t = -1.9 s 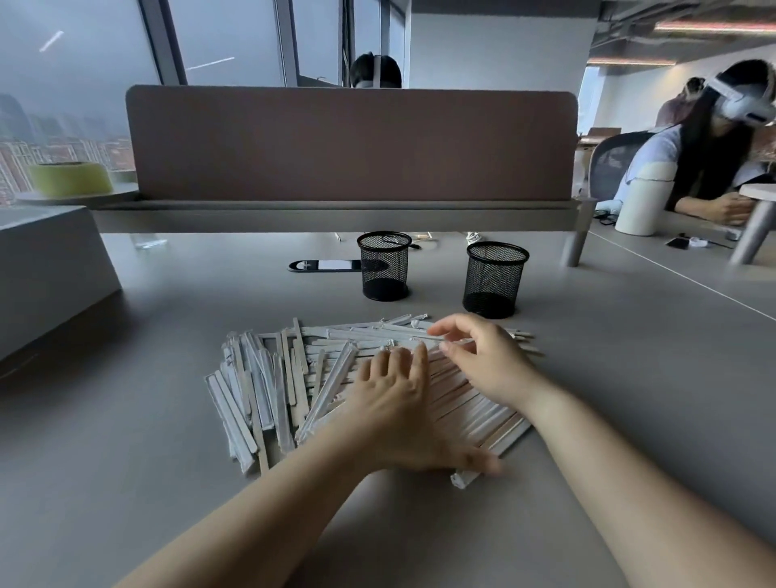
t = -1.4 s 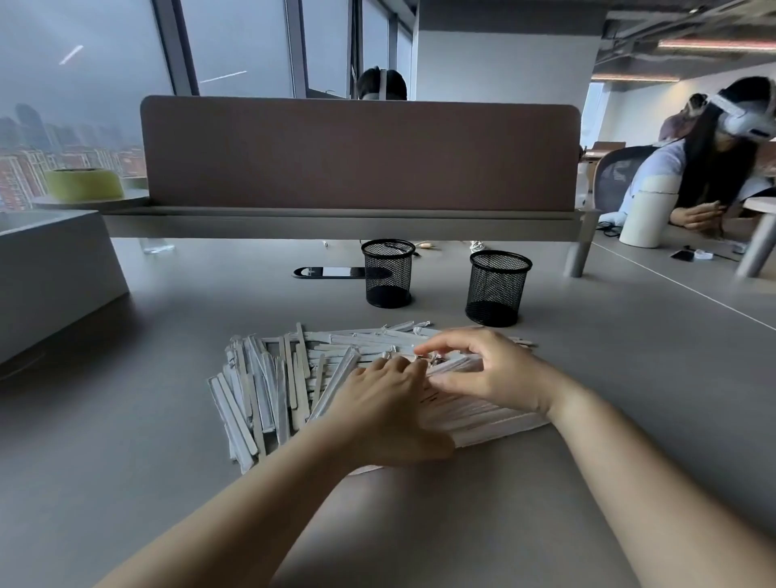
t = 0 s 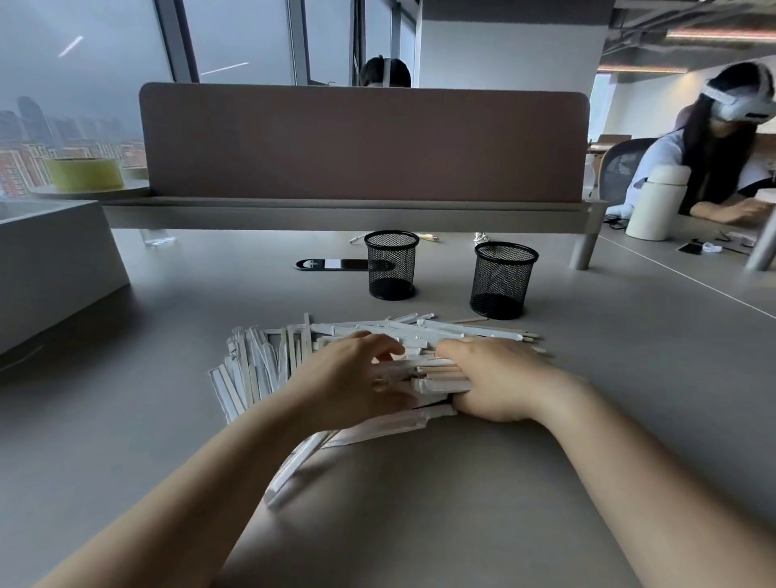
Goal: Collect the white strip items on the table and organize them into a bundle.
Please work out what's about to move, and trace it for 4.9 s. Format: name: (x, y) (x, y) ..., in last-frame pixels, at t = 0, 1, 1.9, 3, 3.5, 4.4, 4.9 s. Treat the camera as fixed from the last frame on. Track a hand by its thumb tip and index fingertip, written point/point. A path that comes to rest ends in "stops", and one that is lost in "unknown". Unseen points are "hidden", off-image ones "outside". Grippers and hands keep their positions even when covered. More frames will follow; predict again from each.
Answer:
thick bundle of white wrapped sticks: (436, 378) (441, 302) (446, 297) (462, 316) (457, 333) (458, 335) (463, 336)
loose pile of white wrapped sticks: (358, 388) (357, 368) stops
left hand: (418, 399)/(404, 346) (354, 326)/(332, 297) (389, 353)/(315, 283) (431, 311)/(427, 272) (447, 297)/(472, 261) (513, 304)/(467, 221) (532, 248)/(485, 147)
right hand: (443, 389)/(442, 365) (447, 345)/(459, 332) (419, 305)/(422, 295) (426, 314)/(420, 300) (421, 314)/(416, 301) (426, 314)/(410, 289) (430, 322)/(429, 291)

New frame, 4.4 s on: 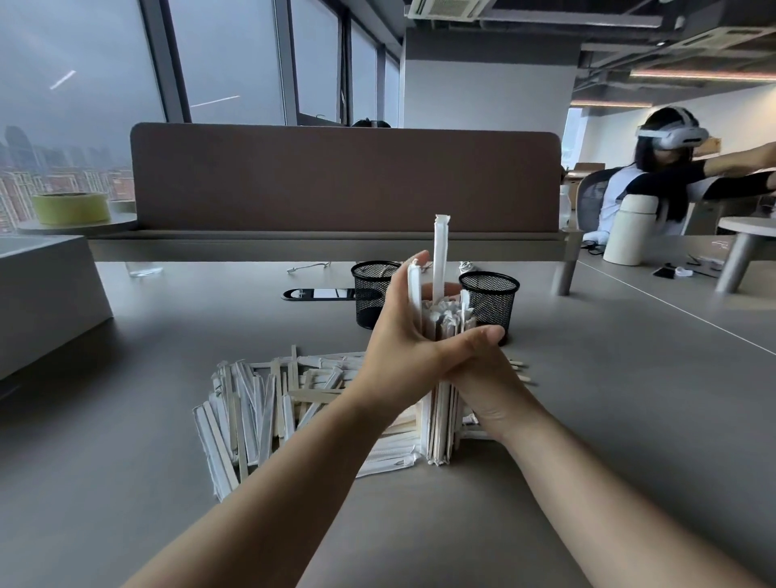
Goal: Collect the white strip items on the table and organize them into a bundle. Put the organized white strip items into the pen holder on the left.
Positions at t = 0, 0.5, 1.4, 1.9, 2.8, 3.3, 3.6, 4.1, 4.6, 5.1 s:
black mesh pen holder: (375, 293) (375, 293) (375, 293) (375, 293) (375, 293) (375, 293) (375, 288) (365, 295) (368, 300) (341, 312)
thick bundle of white wrapped sticks: (441, 370) (446, 371) (441, 378) (441, 377) (443, 368) (410, 328) (412, 329) (434, 248) (417, 272) (386, 292)
left hand: (493, 338)/(448, 258) (508, 285)/(461, 192) (445, 266)/(473, 269) (427, 241)/(465, 262) (425, 267)/(441, 275) (374, 319)/(372, 269) (378, 311)/(369, 283) (373, 338)/(361, 321) (383, 344)/(362, 326) (373, 333)/(347, 305)
right hand: (411, 348)/(394, 324) (414, 357)/(413, 325) (397, 374)/(401, 335) (397, 376)/(398, 338) (406, 343)/(407, 346) (375, 317)/(383, 320) (378, 316)/(386, 316) (412, 215)/(425, 228) (390, 246)/(397, 241) (361, 277)/(391, 268)

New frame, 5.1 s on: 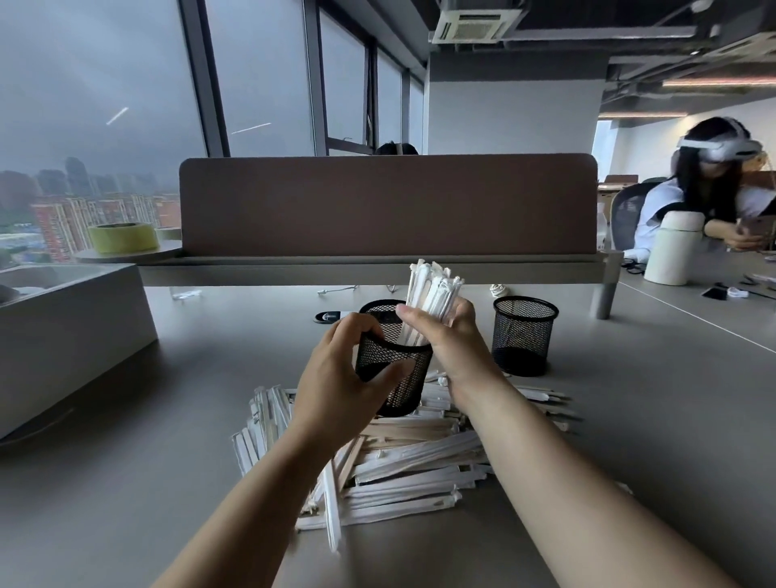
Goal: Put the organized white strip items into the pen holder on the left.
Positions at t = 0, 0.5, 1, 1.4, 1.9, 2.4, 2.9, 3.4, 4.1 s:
black mesh pen holder: (394, 363) (332, 375) (319, 375) (321, 374) (330, 381) (339, 385) (343, 385) (340, 383) (329, 373)
thick bundle of white wrapped sticks: (422, 321) (343, 324) (330, 321) (333, 321) (341, 325) (351, 328) (353, 329) (351, 327) (336, 317)
small bundle of white wrapped sticks: hidden hidden hidden hidden (417, 436) (417, 436) (417, 435) (421, 426) (416, 412)
left hand: (412, 367)/(385, 337) (363, 354)/(326, 333) (350, 353)/(312, 330) (351, 355)/(316, 332) (358, 359)/(324, 335) (365, 364)/(331, 340) (368, 365)/(334, 340) (367, 364)/(331, 339) (356, 353)/(319, 333)
right hand: (398, 307)/(427, 296) (386, 413)/(387, 395) (373, 437)/(374, 422) (395, 421)/(397, 393) (406, 495)/(388, 375) (416, 461)/(425, 361) (406, 476)/(401, 377) (393, 450)/(394, 392) (392, 422)/(395, 379)

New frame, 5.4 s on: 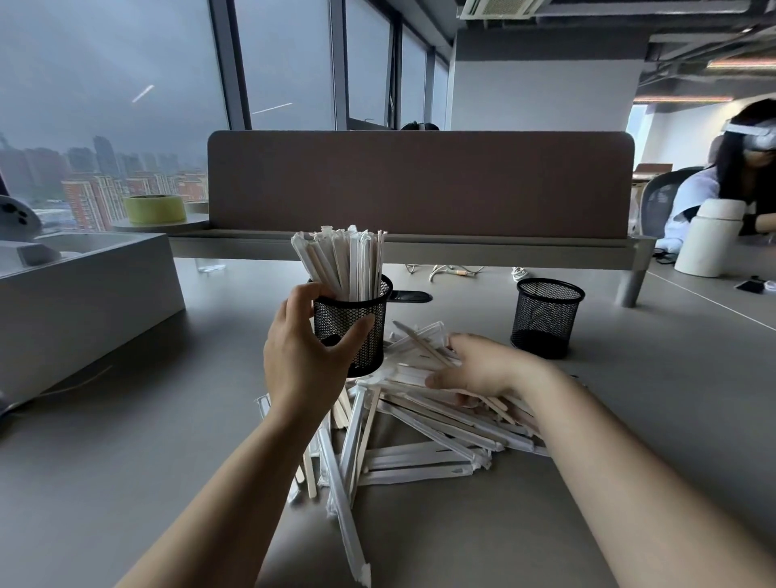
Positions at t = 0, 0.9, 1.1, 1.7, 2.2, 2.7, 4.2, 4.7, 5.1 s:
black mesh pen holder: (352, 329) (346, 326) (349, 328) (364, 332) (368, 335) (371, 336) stops
thick bundle of white wrapped sticks: (347, 286) (341, 284) (343, 285) (361, 291) (366, 293) (369, 295) stops
small bundle of white wrapped sticks: (458, 371) (456, 318) (469, 284) (468, 288) (470, 284) (457, 248) (435, 322) (450, 312) (449, 323)
left hand: (368, 320)/(333, 294) (365, 316)/(330, 292) (368, 320)/(332, 295) (382, 329)/(347, 299) (387, 332)/(353, 301) (391, 336)/(357, 303) (391, 338)/(355, 309) (395, 339)/(359, 311) (388, 339)/(357, 310)
right hand: (422, 380)/(435, 360) (425, 312)/(433, 289) (434, 272)/(447, 266) (437, 280)/(452, 267) (437, 270)/(454, 266) (419, 258)/(443, 243) (395, 321)/(415, 305) (410, 299)/(435, 297) (420, 299)/(418, 324)

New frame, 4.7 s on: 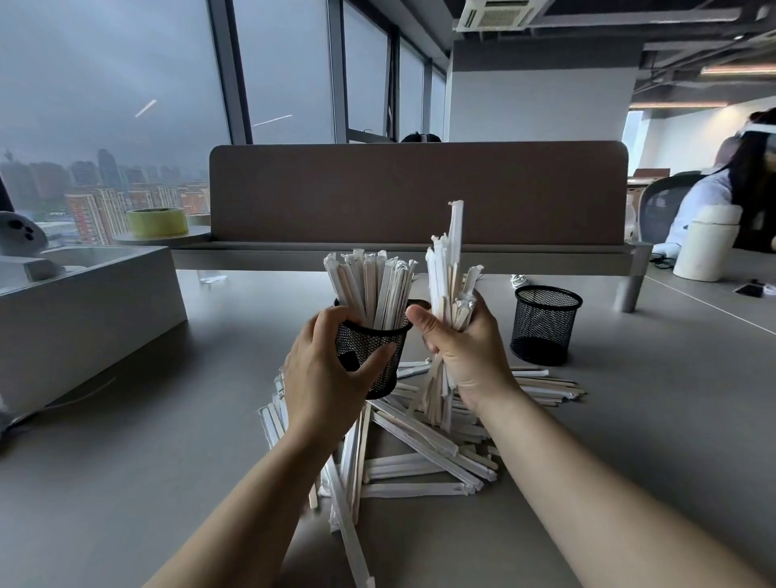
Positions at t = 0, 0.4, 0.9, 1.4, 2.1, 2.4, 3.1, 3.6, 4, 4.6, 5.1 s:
black mesh pen holder: (370, 353) (369, 351) (369, 353) (368, 352) (370, 355) (387, 370) (399, 381) (399, 381) (384, 367) (407, 362) (403, 364)
thick bundle of white wrapped sticks: (370, 310) (369, 310) (369, 312) (368, 310) (369, 312) (384, 328) (362, 293) (362, 293) (380, 326) (395, 311) (393, 313)
small bundle of white wrapped sticks: (447, 321) (447, 333) (439, 353) (437, 355) (450, 334) (460, 328) (439, 359) (442, 359) (452, 325) (461, 279) (416, 299)
left hand: (394, 349)/(358, 321) (387, 349)/(356, 320) (388, 349)/(355, 322) (388, 347)/(354, 319) (388, 347)/(356, 323) (404, 359)/(372, 337) (428, 301)/(422, 244) (422, 321)/(412, 280) (422, 379)/(335, 308) (437, 377)/(392, 313) (437, 379)/(394, 317)
right hand: (407, 309)/(433, 307) (418, 309)/(417, 333) (398, 329)/(415, 328) (399, 324)/(408, 332) (427, 292)/(433, 330) (421, 291)/(441, 325) (396, 346)/(412, 351) (406, 321)/(409, 346) (425, 277)/(447, 320) (449, 223)/(453, 268) (376, 268)/(398, 292)

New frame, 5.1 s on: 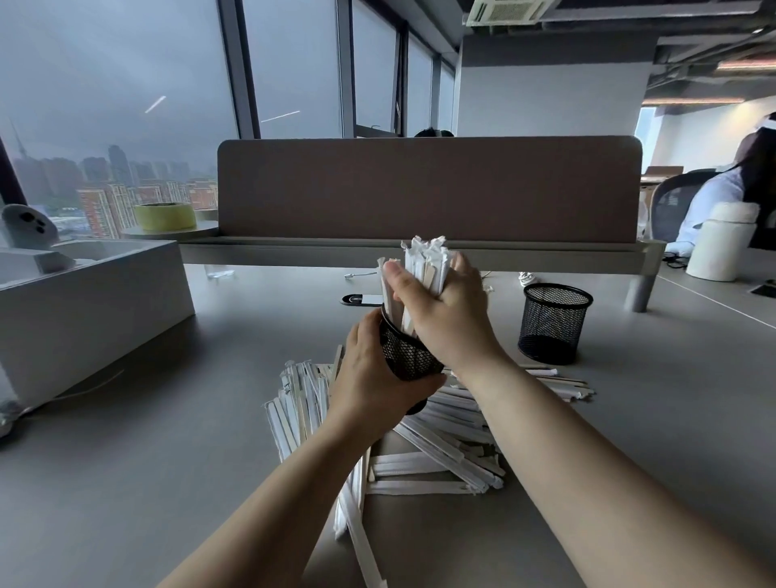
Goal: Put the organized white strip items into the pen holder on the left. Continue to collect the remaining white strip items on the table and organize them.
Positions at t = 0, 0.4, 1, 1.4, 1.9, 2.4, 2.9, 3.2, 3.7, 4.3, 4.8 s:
black mesh pen holder: (410, 360) (411, 364) (418, 358) (416, 363) (409, 342) (400, 308) (395, 312) stops
thick bundle of white wrapped sticks: (400, 309) (401, 312) (413, 306) (414, 320) (404, 298) (395, 274) (389, 281) stops
small bundle of white wrapped sticks: (424, 295) (421, 301) (428, 299) (434, 314) (424, 299) (409, 274) (404, 281) stops
loose pile of white wrapped sticks: (405, 436) (405, 436) (405, 436) (405, 436) (405, 436) (405, 436) (405, 436) (405, 436) (382, 418) (380, 425) (379, 427)
left hand: (445, 376)/(401, 313) (451, 376)/(407, 325) (449, 386)/(404, 316) (453, 382)/(405, 312) (446, 353)/(399, 305) (423, 311)/(389, 287) (416, 324)/(369, 302) (385, 354)/(370, 322) (321, 373)/(325, 355) (332, 380)/(334, 359) (341, 377)/(325, 379)
right hand: (384, 263)/(406, 287) (385, 287)/(406, 264) (374, 308)/(435, 212) (415, 275)/(411, 263) (465, 246)/(468, 223) (412, 336)/(418, 337) (414, 348)/(420, 348) (410, 368)/(420, 370) (318, 486)/(361, 462) (366, 407)/(391, 424) (384, 385)/(408, 366)

